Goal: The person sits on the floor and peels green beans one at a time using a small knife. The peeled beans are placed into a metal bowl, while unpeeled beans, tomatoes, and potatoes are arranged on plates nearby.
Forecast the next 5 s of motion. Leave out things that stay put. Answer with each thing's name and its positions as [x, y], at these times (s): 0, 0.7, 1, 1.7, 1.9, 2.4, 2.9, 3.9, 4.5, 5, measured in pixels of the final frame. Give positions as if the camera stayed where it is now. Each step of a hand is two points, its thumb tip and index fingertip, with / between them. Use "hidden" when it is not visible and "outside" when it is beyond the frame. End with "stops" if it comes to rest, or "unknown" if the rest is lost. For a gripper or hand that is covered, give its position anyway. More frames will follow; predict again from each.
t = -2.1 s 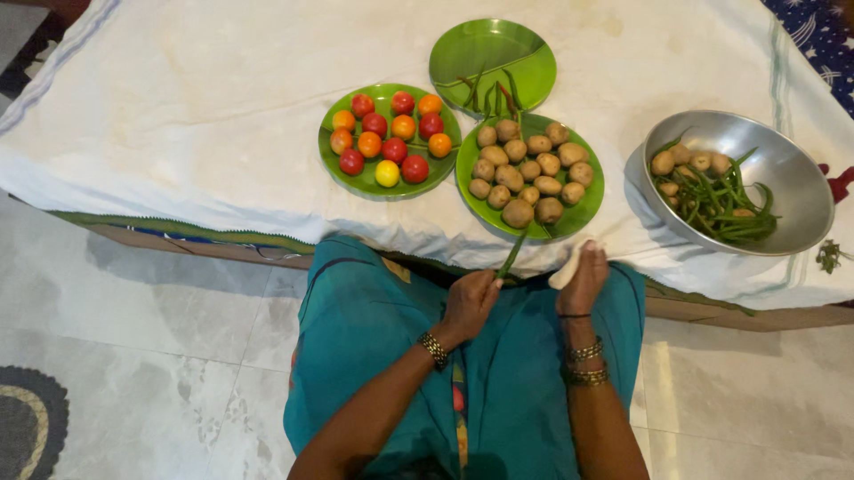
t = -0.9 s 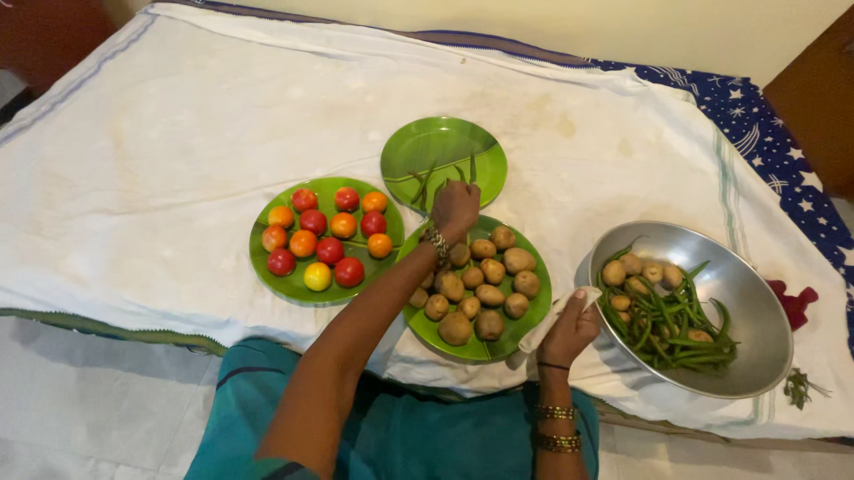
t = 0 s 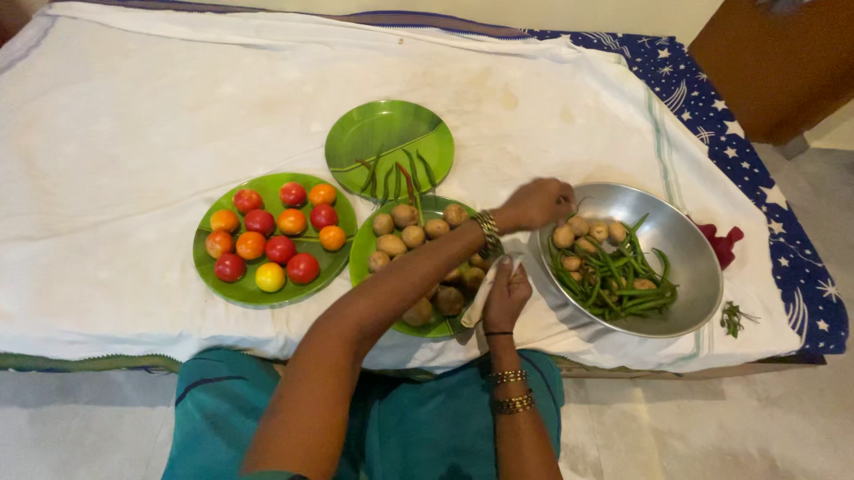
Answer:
white wiping cloth: [483, 291] [474, 287] [480, 280] [419, 336] [439, 330] [485, 336] [424, 337] [435, 345] [493, 352] [421, 348]
long green chili: hidden hidden [690, 223] [558, 282] [519, 299] [417, 344] [427, 344] [411, 348] [447, 361] [411, 334]
left hand: [570, 209]/[567, 210] [637, 292]/[635, 290] [663, 255]/[659, 247] [406, 373]/[407, 366] [410, 381]/[407, 381] [398, 371]/[402, 371] [404, 376]/[406, 376] [388, 380]/[393, 368] [417, 394]/[419, 391] [399, 379]/[407, 376]
right hand: [506, 260]/[496, 269] [484, 263]/[477, 277] [489, 266]/[480, 276] [420, 327]/[414, 330] [449, 316]/[439, 334] [515, 317]/[490, 320] [425, 331]/[420, 332] [406, 364]/[413, 343] [492, 349]/[484, 338] [405, 367]/[399, 348]

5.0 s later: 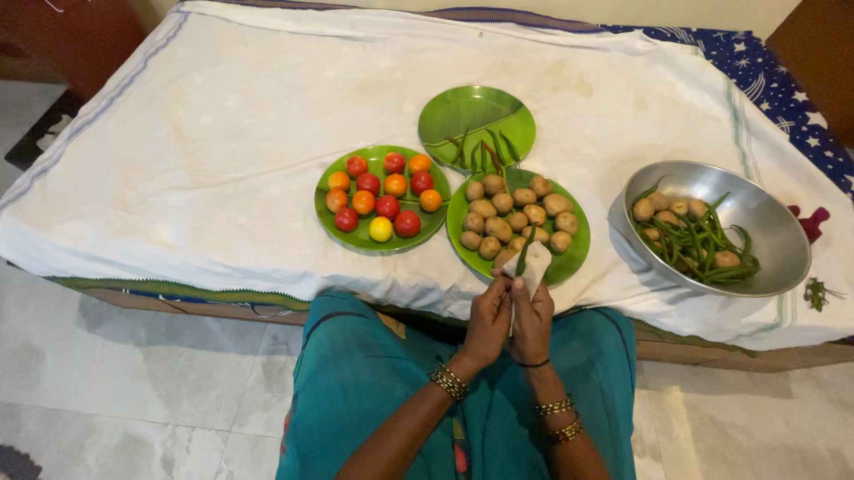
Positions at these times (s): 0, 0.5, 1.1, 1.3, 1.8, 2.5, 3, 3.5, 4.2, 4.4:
white wiping cloth: [532, 267] [588, 283] [534, 267] [553, 271] [617, 278] [561, 279] [593, 284] [555, 273] [542, 269] [546, 271]
long green chili: [523, 256] [566, 292] [524, 258] [553, 264] [557, 288] [554, 275] [536, 278] [556, 272] [519, 262] [537, 265]
left hand: [513, 293]/[518, 292] [545, 315]/[540, 318] [512, 288]/[516, 293] [528, 304]/[528, 302] [530, 304]/[526, 310] [537, 313]/[532, 312] [519, 294]/[514, 301] [536, 306]/[529, 314] [516, 295]/[507, 292] [526, 306]/[517, 298]
right hand: [520, 281]/[511, 269] [602, 268]/[587, 265] [518, 280]/[513, 265] [537, 275]/[530, 269] [615, 268]/[602, 267] [556, 273]/[543, 276] [598, 270]/[586, 267] [554, 269]/[540, 271] [532, 274]/[530, 271] [527, 273]/[521, 282]

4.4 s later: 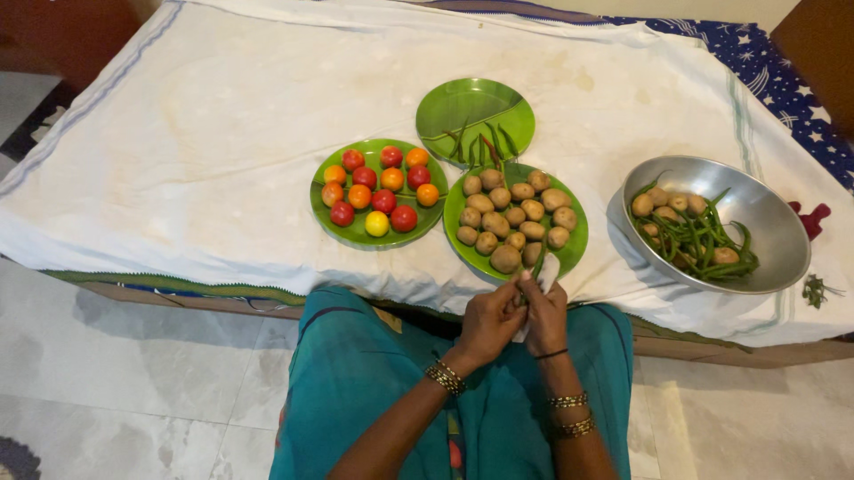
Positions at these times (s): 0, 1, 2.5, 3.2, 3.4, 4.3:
white wiping cloth: [546, 273] [555, 275] [566, 302] [538, 282] [544, 312] [554, 286]
long green chili: [536, 267] [545, 275] [558, 292] [534, 266] [558, 276] [548, 272]
left hand: [524, 308]/[516, 300] [538, 314]/[527, 310] [535, 312]/[523, 317] [523, 299]/[524, 295] [535, 308]/[526, 313] [536, 311]/[524, 309]
right hand: [526, 275]/[520, 284] [536, 274]/[530, 281] [586, 265]/[570, 274] [518, 283]/[513, 283] [554, 270]/[543, 276] [537, 276]/[532, 285]

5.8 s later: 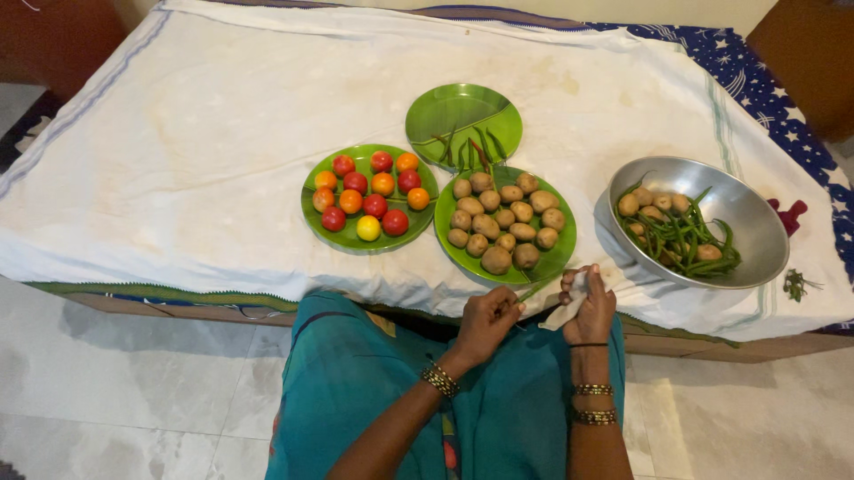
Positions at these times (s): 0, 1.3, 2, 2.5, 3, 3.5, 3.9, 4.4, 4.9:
white wiping cloth: [571, 301] [543, 286] [537, 307] [557, 306] [539, 311] [546, 296] [555, 308] [540, 315] [539, 286]
long green chili: [538, 288] [538, 270] [547, 270] [551, 289] [550, 278] [544, 276] [546, 289] [545, 283] [533, 276]
right hand: [597, 266]/[582, 272] [536, 271]/[523, 278] [538, 274]/[528, 274] [585, 266]/[569, 271] [551, 270]/[539, 276] [539, 274]/[534, 274] [571, 268]/[560, 273] [554, 271]/[543, 275] [519, 279]/[513, 284]

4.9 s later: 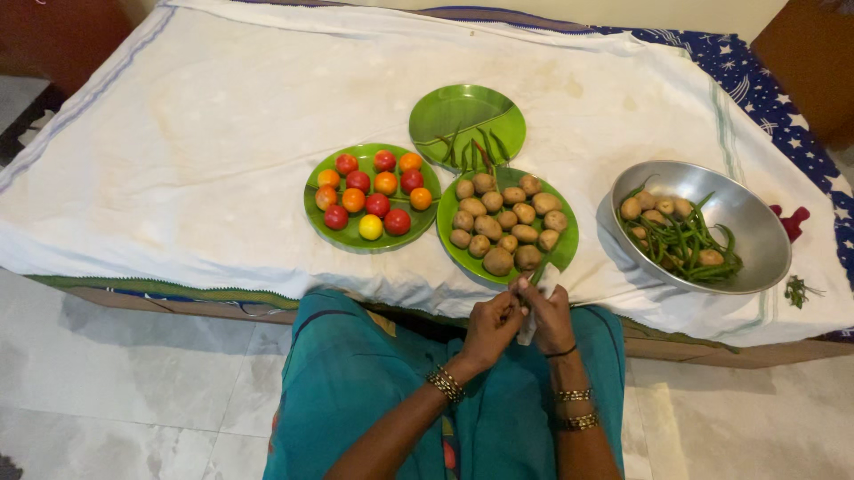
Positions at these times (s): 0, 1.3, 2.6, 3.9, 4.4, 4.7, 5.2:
white wiping cloth: [542, 287] [547, 314] [542, 316] [537, 312] [539, 314] [532, 308] [530, 308]
long green chili: [536, 277] [554, 286] [554, 285] [543, 285] [545, 286] [538, 276] [535, 276]
right hand: [522, 280]/[516, 285] [568, 271]/[558, 275] [559, 274]/[555, 275] [546, 273]/[540, 274] [552, 272]/[544, 275] [528, 274]/[523, 281] [528, 275]/[521, 281]

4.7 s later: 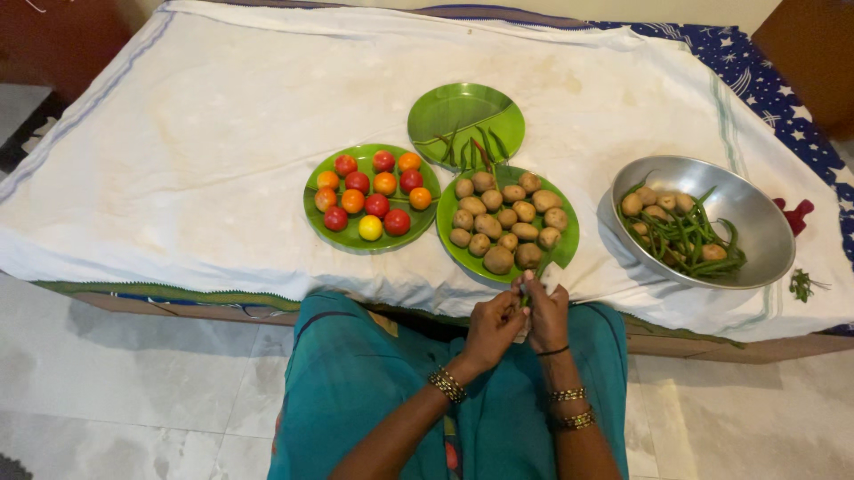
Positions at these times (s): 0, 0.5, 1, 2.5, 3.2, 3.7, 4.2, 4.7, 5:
right hand: [528, 273]/[523, 280] [528, 273]/[522, 280] [559, 270]/[549, 274] [543, 271]/[533, 278] [533, 275]/[528, 278] [538, 273]/[526, 280] [558, 272]/[546, 276] [555, 272]/[545, 274] [530, 278]/[523, 280]

